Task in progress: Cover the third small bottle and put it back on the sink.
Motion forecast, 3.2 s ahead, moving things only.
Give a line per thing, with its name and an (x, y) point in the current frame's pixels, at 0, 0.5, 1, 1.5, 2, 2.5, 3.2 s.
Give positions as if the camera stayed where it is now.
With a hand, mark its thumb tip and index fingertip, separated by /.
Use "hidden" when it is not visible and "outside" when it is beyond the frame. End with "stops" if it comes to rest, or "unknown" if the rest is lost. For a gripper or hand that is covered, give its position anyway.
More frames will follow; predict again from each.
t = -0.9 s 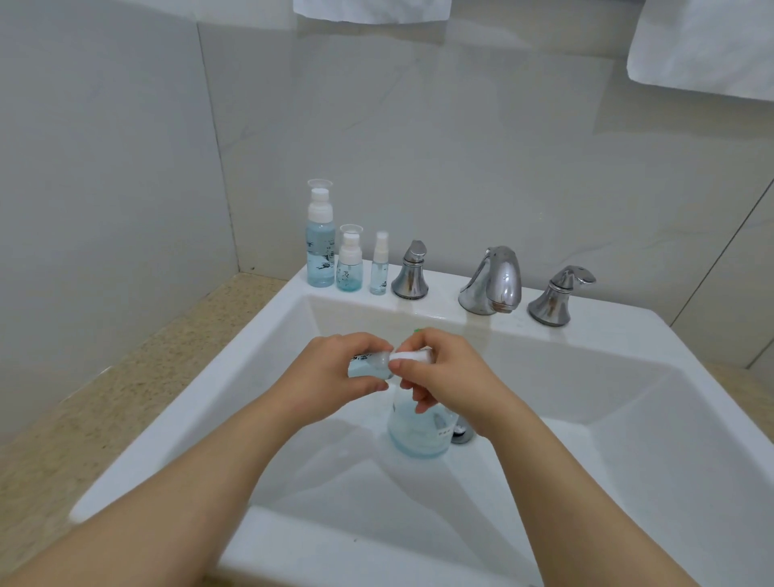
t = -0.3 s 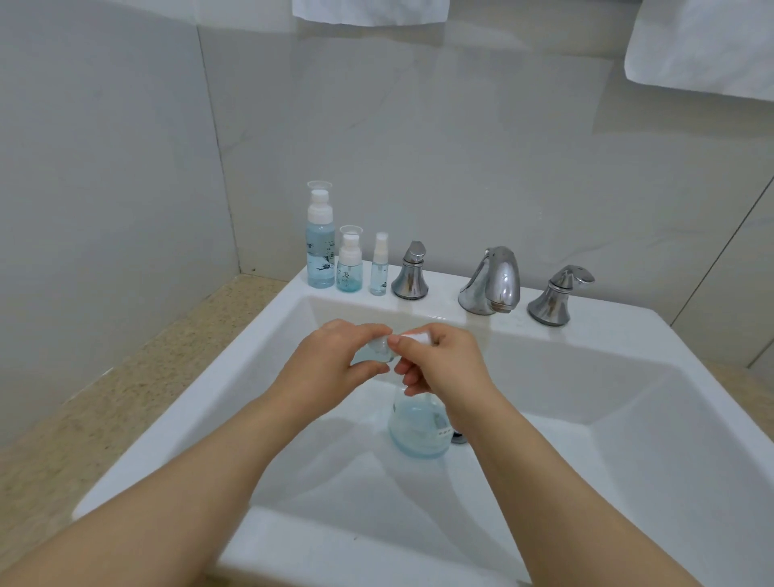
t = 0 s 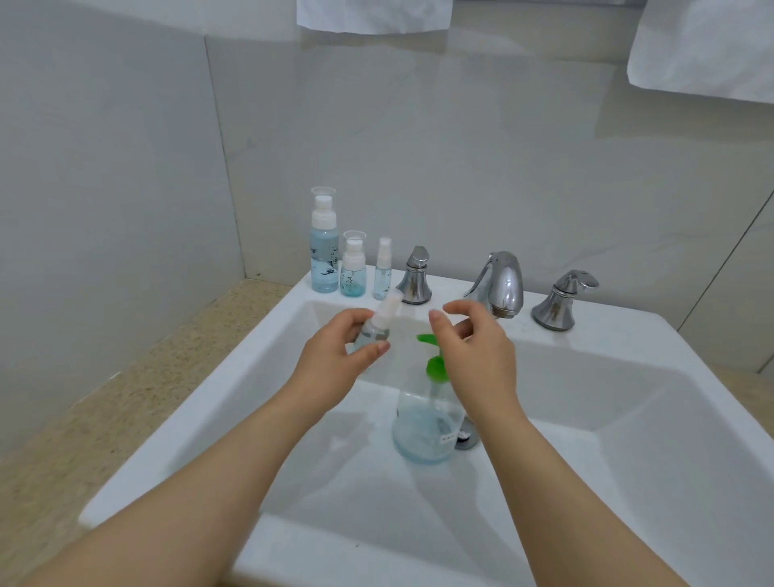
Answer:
small spray bottle with white top: (379, 323) (421, 298) (453, 278) stops
clear soap bottle with green pump: (429, 409) (449, 407) (477, 406) (468, 409) (549, 416) (684, 344) (668, 303)
left hand: (386, 340)/(381, 315) (430, 304)/(427, 292) (454, 287)/(441, 266) (431, 302)/(430, 278) (506, 329)/(506, 325) (560, 324)/(571, 351) (593, 265)/(586, 254)
right hand: (430, 308)/(437, 304) (465, 344)/(461, 331) (472, 350)/(465, 335) (443, 361)/(467, 351) (535, 351)/(546, 367) (652, 275)/(660, 289) (658, 252)/(673, 265)

